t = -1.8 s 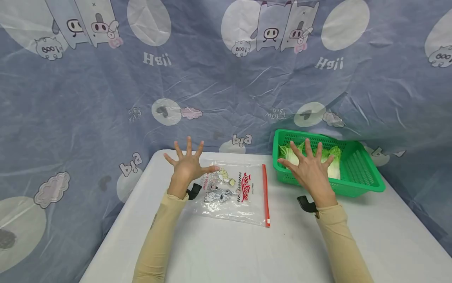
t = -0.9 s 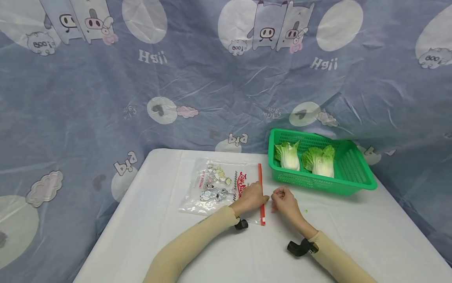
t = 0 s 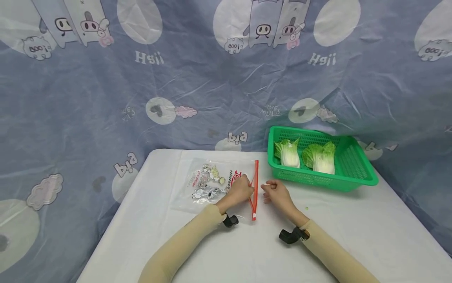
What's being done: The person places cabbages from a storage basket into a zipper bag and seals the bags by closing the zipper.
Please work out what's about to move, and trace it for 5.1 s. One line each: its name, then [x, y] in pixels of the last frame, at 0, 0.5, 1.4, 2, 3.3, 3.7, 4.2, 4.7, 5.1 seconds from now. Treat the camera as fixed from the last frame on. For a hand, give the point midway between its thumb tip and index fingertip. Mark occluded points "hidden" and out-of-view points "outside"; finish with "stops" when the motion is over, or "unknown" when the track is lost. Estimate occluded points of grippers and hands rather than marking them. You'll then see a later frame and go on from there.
clear zipper bag with red zip: [218, 187] [207, 173] [203, 174] stops
small napa cabbage: [288, 154] [288, 154] [288, 154] [288, 154] [293, 145] [301, 134] [272, 142] [242, 160] [238, 174]
left hand: [256, 188] [229, 159] [226, 159] [229, 162] [231, 164] [232, 164] [232, 162] stops
right hand: [269, 185] [243, 174] [245, 176] [294, 150] [299, 151] [307, 134] [277, 143] [252, 162] [246, 176]

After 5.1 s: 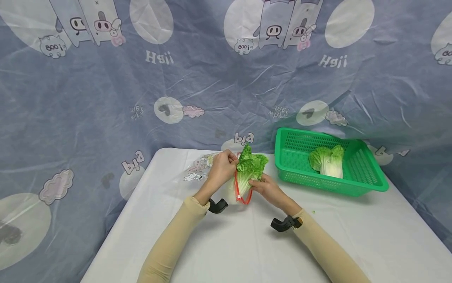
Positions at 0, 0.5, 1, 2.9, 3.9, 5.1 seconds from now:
clear zipper bag with red zip: [210, 176] [210, 179] [215, 184] [227, 182] [248, 161] [241, 163]
small napa cabbage: [245, 175] [243, 179] [241, 188] [240, 182] [248, 166] [241, 174]
left hand: [242, 161] [244, 165] [255, 171] unknown
right hand: [252, 177] [250, 186] [250, 187] [272, 166] [288, 151] [274, 140]

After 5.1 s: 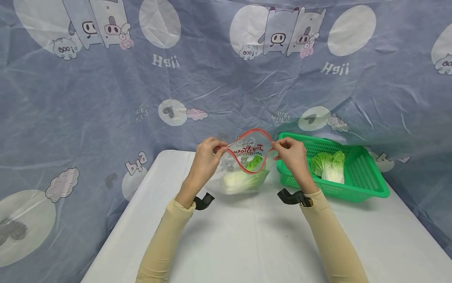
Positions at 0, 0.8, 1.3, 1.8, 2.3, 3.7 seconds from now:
clear zipper bag with red zip: [244, 165] [207, 157] [214, 171] [215, 177] stops
small napa cabbage: [244, 176] [204, 166] [206, 167] [207, 172] [206, 177] [206, 177]
small napa cabbage: [331, 167] [331, 167] [331, 167] [331, 167] [331, 167] [333, 152]
left hand: [232, 148] [193, 144] [228, 186] [245, 176] [241, 163] [240, 161]
right hand: [277, 144] [239, 138] [249, 151] [254, 155] [298, 144] [341, 155]

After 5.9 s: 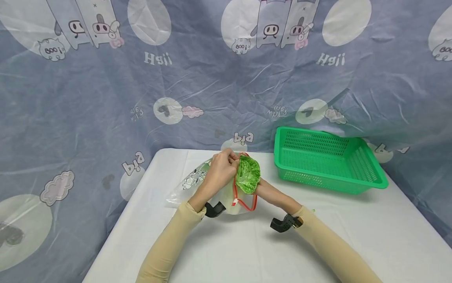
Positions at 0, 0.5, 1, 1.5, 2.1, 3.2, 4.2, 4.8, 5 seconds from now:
clear zipper bag with red zip: [213, 185] [213, 188] [217, 188] [242, 179] [248, 174] [217, 173] stops
small napa cabbage: [199, 175] [199, 175] [199, 175] [218, 171] [239, 167] [208, 192] [207, 196] [212, 196] [212, 196]
small napa cabbage: [242, 182] [237, 186] [235, 185] [244, 179] [251, 174] [219, 170] [221, 176] stops
left hand: [243, 161] [244, 164] [242, 163] [242, 159] [239, 186] [205, 133] [229, 147] [211, 136] [209, 135]
right hand: [248, 177] [244, 188] [264, 170] [270, 156] [281, 149] [263, 166] [232, 149] [243, 157] [248, 158]

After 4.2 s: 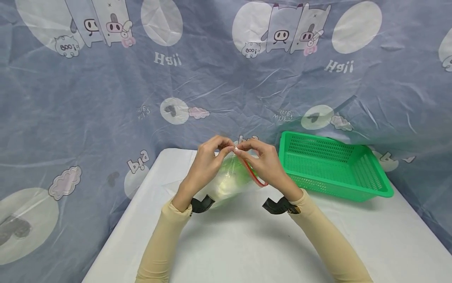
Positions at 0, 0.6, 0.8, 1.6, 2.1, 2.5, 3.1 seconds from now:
clear zipper bag with red zip: [225, 179] [224, 178] [224, 177] [222, 173] [220, 173] [208, 165] [206, 169]
small napa cabbage: [218, 197] [222, 197] [221, 198] [215, 193] [214, 194] [203, 187] hidden
small napa cabbage: [230, 178] [229, 178] [228, 178] [224, 173] [224, 174] [211, 164] [204, 170]
left hand: [238, 149] [220, 138] [219, 136] [206, 131] [207, 134] [187, 123] [209, 161]
right hand: [241, 152] [251, 159] [255, 161] [272, 172] [269, 171] [251, 153] [246, 154]

